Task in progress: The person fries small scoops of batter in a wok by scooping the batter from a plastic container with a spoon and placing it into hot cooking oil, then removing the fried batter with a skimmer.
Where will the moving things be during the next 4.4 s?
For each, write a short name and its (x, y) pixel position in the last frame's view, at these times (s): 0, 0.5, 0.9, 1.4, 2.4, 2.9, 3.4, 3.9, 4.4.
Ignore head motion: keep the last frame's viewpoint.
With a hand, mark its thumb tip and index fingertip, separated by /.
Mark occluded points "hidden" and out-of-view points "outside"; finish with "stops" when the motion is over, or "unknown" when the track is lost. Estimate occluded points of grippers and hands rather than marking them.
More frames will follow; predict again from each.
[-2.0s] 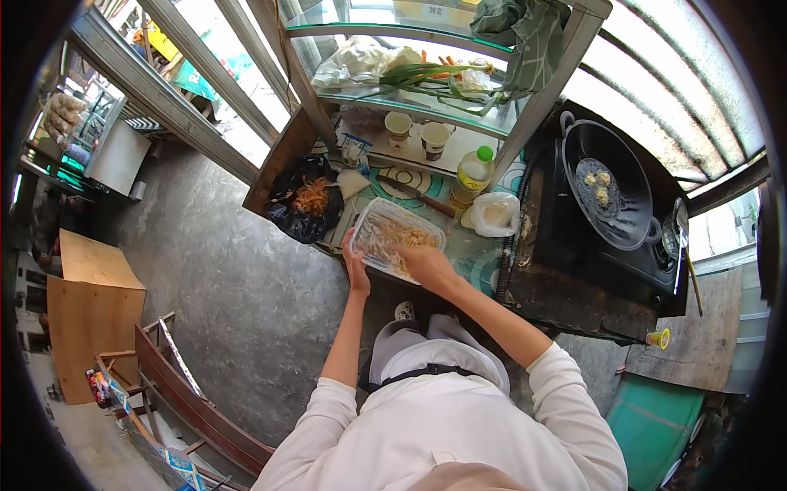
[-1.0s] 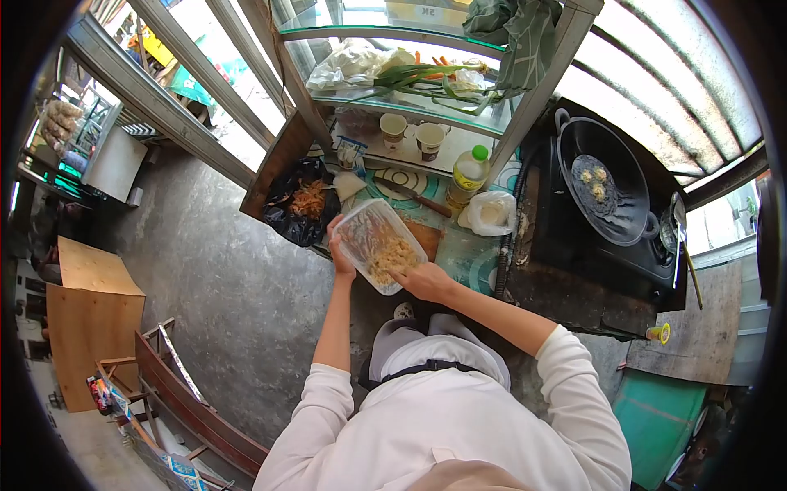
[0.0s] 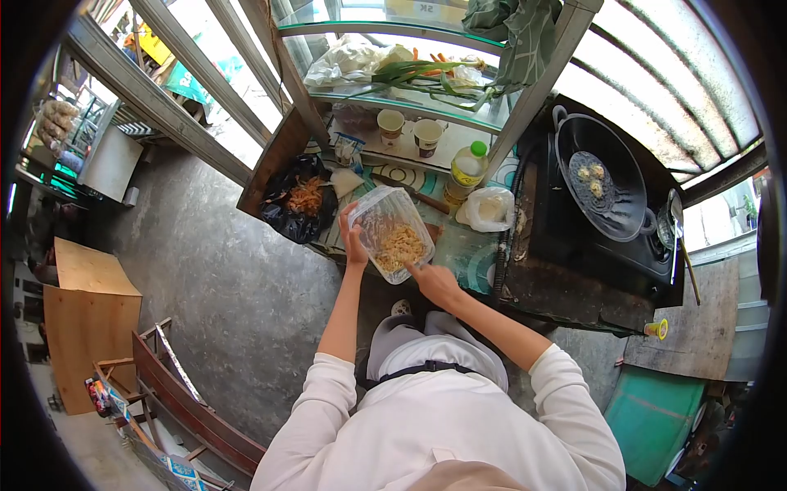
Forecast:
gold-colored spoon: (403, 259) (416, 243) (417, 248) (417, 242) (414, 245) (424, 226) (421, 250) (418, 249) (407, 263)
left hand: (356, 225)/(356, 204) (360, 226)/(359, 204) (356, 224)/(355, 203) (361, 224)/(360, 203) (366, 224)/(363, 201) (373, 221)/(368, 200) (370, 226)/(348, 208) stops
right hand: (422, 272)/(407, 255) (433, 267)/(418, 251) (439, 263)/(426, 246) (436, 259)/(422, 244) (432, 258)/(419, 244) (435, 247)/(433, 235) (433, 276)/(428, 253) (433, 271)/(423, 249) (424, 291)/(413, 267)

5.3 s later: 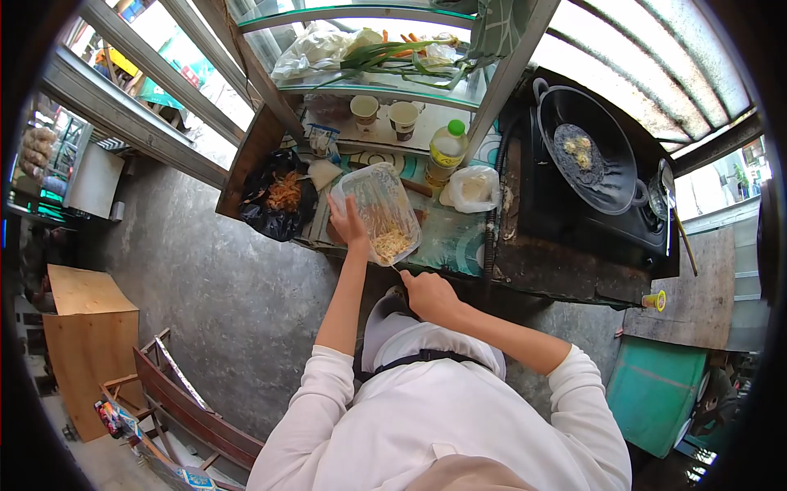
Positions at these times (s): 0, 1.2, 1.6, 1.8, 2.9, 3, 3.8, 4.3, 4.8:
clear plastic batter container: (376, 212) (372, 205) (382, 218) (381, 225) (379, 232) (379, 231) (375, 219) stops
left hand: (349, 194)/(327, 193) (338, 210)/(320, 190) (346, 220)/(335, 199) (343, 220)/(348, 203) (345, 235)/(333, 206) (345, 235)/(333, 206) (332, 233)/(331, 213) (346, 225)/(323, 206) (342, 221)/(323, 201)
right hand: (412, 289)/(408, 277) (421, 282)/(416, 267) (410, 269)/(401, 260) (422, 264)/(413, 260) (406, 295)/(405, 291) (402, 297)/(400, 289) (410, 278)/(398, 275) (410, 287)/(405, 277) (433, 284)/(430, 280)

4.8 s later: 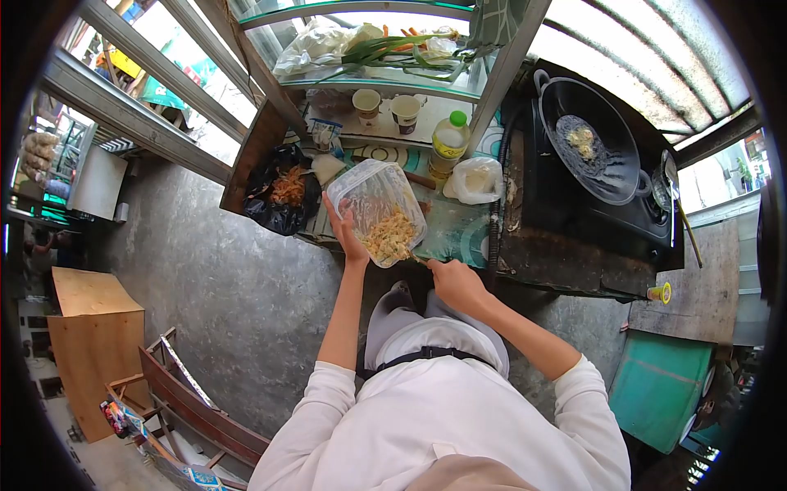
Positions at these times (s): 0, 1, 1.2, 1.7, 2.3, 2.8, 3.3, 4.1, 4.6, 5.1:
clear plastic batter container: (376, 211) (394, 199) (392, 197) (390, 209) (388, 210) stops
left hand: (346, 213)/(326, 194) (348, 202)/(360, 187) (346, 201)/(359, 185) (354, 210)/(343, 198) (343, 217)/(354, 203) (345, 219)/(361, 205) (340, 220)/(353, 205) (340, 221)/(352, 202) (343, 225)/(346, 207) (350, 220)/(339, 201)
right hand: (438, 274)/(435, 270) (436, 265)/(430, 261) (436, 277)/(434, 270) (437, 267)/(423, 268) (430, 271)/(417, 273) (424, 267)/(413, 264) (420, 291)/(420, 275) (421, 282)/(417, 269) (435, 272)/(425, 271) (426, 288)/(422, 274)

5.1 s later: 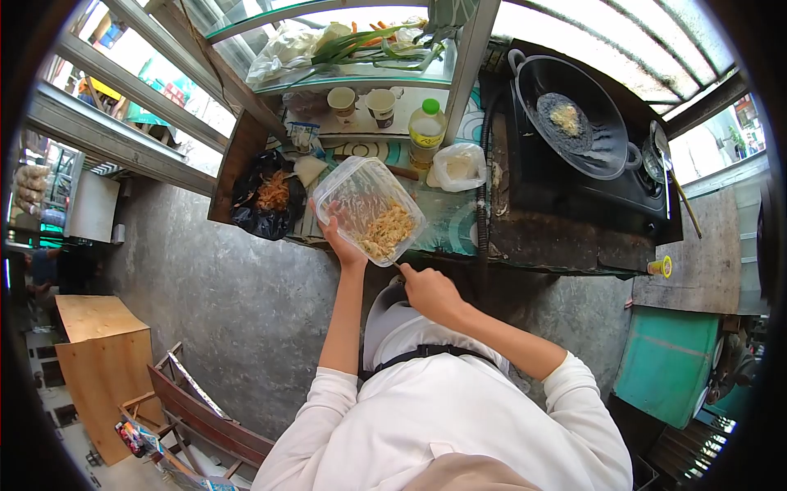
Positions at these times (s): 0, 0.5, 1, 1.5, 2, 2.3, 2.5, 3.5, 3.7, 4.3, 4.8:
gold-colored spoon: (390, 259) (399, 240) (396, 242) (383, 240) (390, 249) (396, 239) (388, 244) (388, 252) (390, 252) (389, 249) (389, 245)
left hand: (331, 219)/(320, 201) (333, 202)/(324, 188) (324, 205)/(330, 197) (309, 215)/(327, 197) (333, 199)/(311, 199) (325, 201)/(307, 198) (324, 201)/(307, 199) (330, 202)/(313, 198) (328, 202)/(314, 196) (320, 213)/(333, 203) (328, 215)/(333, 200)
right hand: (412, 281)/(407, 266) (420, 248)/(416, 248) (420, 243)/(411, 247) (404, 255)/(398, 249) (414, 259)/(404, 253) (425, 248)/(410, 251) (414, 253)/(401, 254) (412, 261)/(403, 256) (422, 263)/(411, 264) (418, 265)/(405, 269) (400, 261)/(399, 252)

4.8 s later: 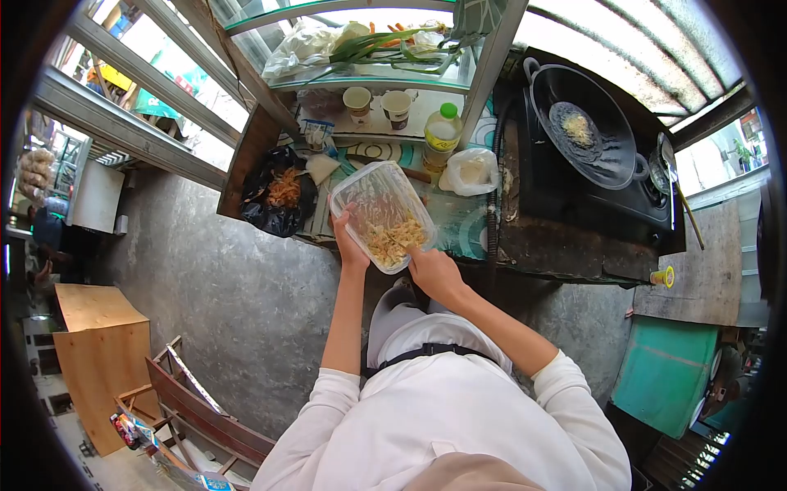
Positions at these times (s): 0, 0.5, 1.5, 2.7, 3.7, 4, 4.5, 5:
clear plastic batter container: (382, 216) (388, 220) (353, 189) stops
gold-colored spoon: (403, 247) (399, 259) (471, 217) (620, 163) (609, 156) (613, 157) (613, 158) (618, 134)
long metal spatula: (671, 183) (671, 183) (671, 183) (686, 163) (655, 186) (657, 189) (657, 183) (662, 175)
left hand: (343, 214)/(347, 200) (357, 217)/(340, 197) (419, 233)/(417, 229) (617, 175)/(608, 180) (606, 157)/(599, 159) (610, 159)/(604, 162) (609, 156)/(604, 152) (617, 145)/(611, 142)
right hand: (414, 262)/(413, 254) (410, 268)/(411, 267) (489, 262)/(479, 263) (696, 210)/(694, 206) (683, 226)/(682, 218) (682, 227)/(681, 219) (678, 221)/(679, 214) (679, 205)/(680, 200)

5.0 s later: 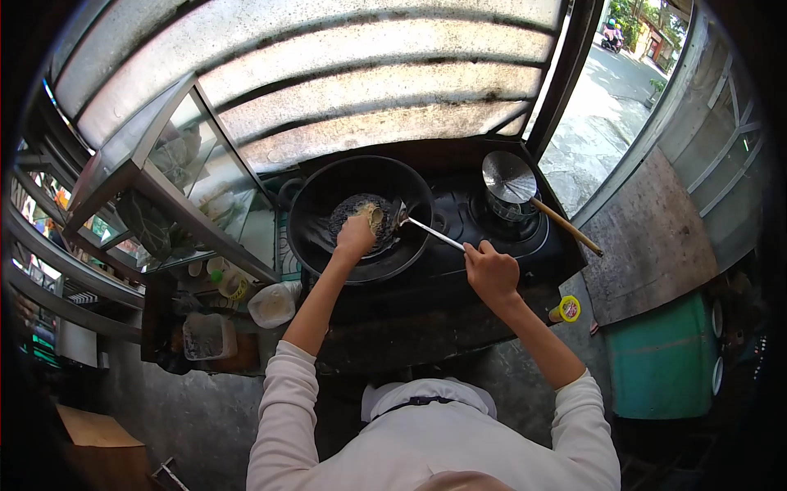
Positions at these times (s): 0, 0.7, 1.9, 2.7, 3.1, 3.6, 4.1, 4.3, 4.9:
gold-colored spoon: (368, 216) (343, 229) (328, 297) (248, 342) (202, 342) (224, 352) (226, 372) stops
long metal spatula: (433, 232) (422, 227) (518, 216) (506, 216) stops
left hand: (366, 231)/(364, 230) (335, 248)/(333, 252) (330, 332)/(340, 330) (263, 371)/(267, 366) (209, 350)/(213, 355) (200, 345)/(192, 341) (204, 352)/(203, 342) stops
right hand: (469, 256)/(471, 248) (465, 250)/(465, 242) (530, 238)/(517, 239) (266, 371)/(267, 363) (219, 348)/(217, 342) (241, 366)/(235, 355) (242, 390)/(234, 376) (238, 384)/(229, 369) (243, 382)/(236, 371)

